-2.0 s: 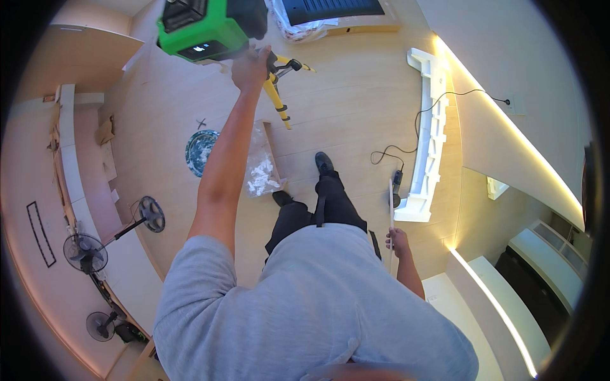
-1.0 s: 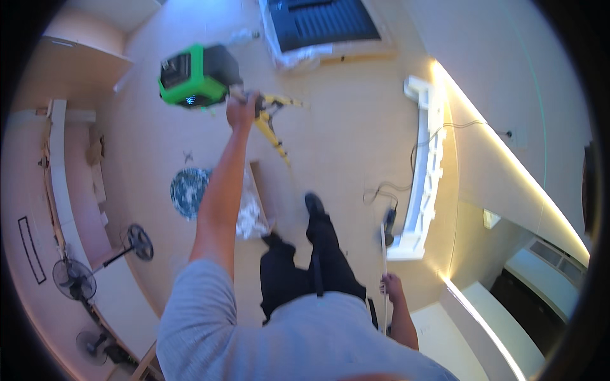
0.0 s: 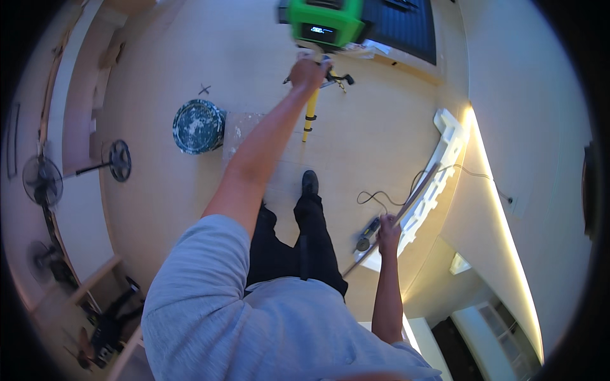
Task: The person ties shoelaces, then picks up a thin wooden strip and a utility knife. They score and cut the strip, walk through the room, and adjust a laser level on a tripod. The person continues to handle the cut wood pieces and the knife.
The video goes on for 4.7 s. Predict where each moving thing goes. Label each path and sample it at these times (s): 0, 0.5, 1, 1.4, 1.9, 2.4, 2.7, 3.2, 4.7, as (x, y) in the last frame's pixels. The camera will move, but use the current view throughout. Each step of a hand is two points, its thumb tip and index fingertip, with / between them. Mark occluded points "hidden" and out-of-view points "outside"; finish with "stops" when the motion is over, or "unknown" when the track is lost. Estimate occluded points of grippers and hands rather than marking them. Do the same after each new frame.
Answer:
green laser level on yellow tripod: (316, 55) (360, 76) (358, 83) (352, 91) (355, 95) (375, 109) (377, 112) (380, 118) (372, 110)
thin wooden strip: (396, 219) (370, 120) (375, 99) (380, 95) (381, 101) (373, 106) stops
left hand: (332, 63)/(316, 63) (357, 84)/(343, 68) (351, 94)/(342, 72) (332, 97)/(334, 78) (283, 92)/(291, 94) (281, 90)/(292, 86) (284, 84)/(291, 90) (289, 87)/(290, 90) (291, 83)/(290, 93)
right hand: (382, 216)/(384, 217) (367, 98)/(378, 90) (351, 94)/(363, 84) (354, 94)/(361, 85) (370, 102)/(375, 94) (376, 102)/(379, 94) (376, 106)/(379, 96) stops

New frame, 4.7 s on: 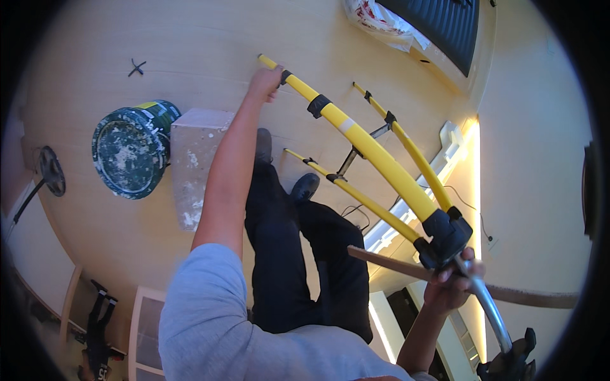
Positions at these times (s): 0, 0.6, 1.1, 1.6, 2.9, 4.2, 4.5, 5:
green laser level on yellow tripod: (443, 236) (434, 233) (430, 232) (431, 240) (435, 227) (444, 234) (444, 227) (439, 219)
thin wooden strip: (459, 283) (468, 285) (471, 285) (470, 285) (467, 285) (475, 281) (478, 275) (486, 272)
left hand: (281, 67)/(276, 81) (289, 69)/(281, 81) (291, 69)/(287, 75) (273, 64)/(278, 69) (274, 71)/(280, 73) (269, 75)/(274, 83) (246, 162)/(249, 160) (254, 306)/(254, 306)
right hand: (463, 289)/(474, 267) (458, 286)/(466, 264) (457, 287)/(463, 264) (458, 289)/(465, 270) (462, 290)/(471, 261) (462, 278)/(477, 223) (469, 260)/(487, 224) (493, 263)/(502, 249)

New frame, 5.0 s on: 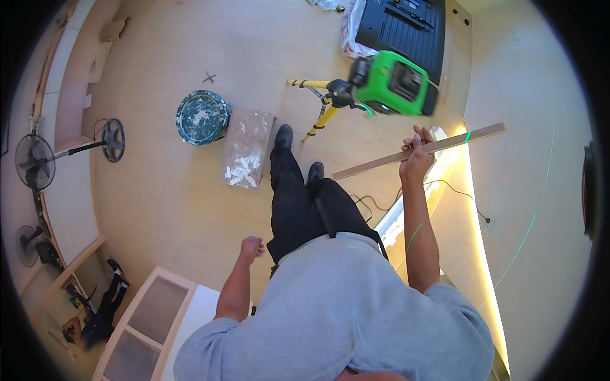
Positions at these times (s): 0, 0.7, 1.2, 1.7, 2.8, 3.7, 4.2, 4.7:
thin wooden strip: (421, 150) (384, 212) (294, 193) (238, 187) (147, 106) (124, 25) (84, 36) (74, 44)
left hand: (261, 239)/(261, 241) (232, 234)/(234, 233) (223, 284)/(225, 286) (190, 238)/(192, 239) (95, 156)/(96, 160) (52, 90)/(52, 88) (47, 85)/(45, 88) (43, 88)/(42, 86)
right hand: (418, 137)/(423, 128) (375, 214)/(380, 214) (292, 199)/(293, 190) (234, 192)/(240, 186) (144, 113)/(149, 102) (120, 29)/(126, 23) (81, 38)/(86, 31) (75, 37)/(78, 36)

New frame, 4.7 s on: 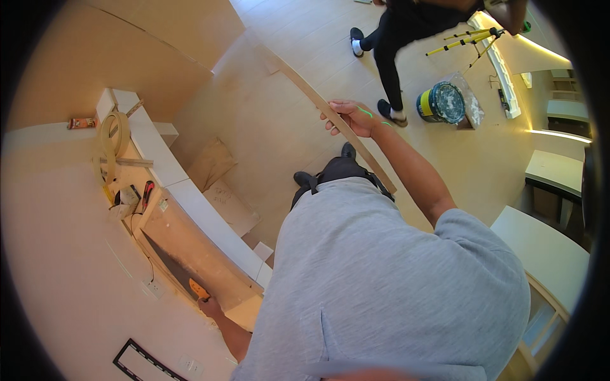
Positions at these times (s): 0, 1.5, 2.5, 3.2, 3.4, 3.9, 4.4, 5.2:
thin wooden strip: (335, 118) (444, 93) (483, 139) (497, 105) (495, 100) (496, 99) (482, 98) (454, 86)
hand saw with orange handle: (181, 274) (333, 81) (413, 74) (438, 76) (440, 73) (439, 80) (465, 80) (449, 84)
left hand: (209, 296)/(203, 297) (297, 110)/(294, 108) (396, 78)/(391, 76) (423, 87)/(419, 86) (424, 86)/(421, 86) (425, 98)/(422, 99) (458, 116)/(456, 117) (442, 102)/(438, 106)
right hand: (332, 104)/(321, 107) (444, 100)/(440, 86) (482, 137)/(480, 134) (495, 104)/(494, 100) (494, 100)/(493, 95) (494, 98)/(493, 95) (480, 97)/(479, 93) (450, 85)/(451, 81)

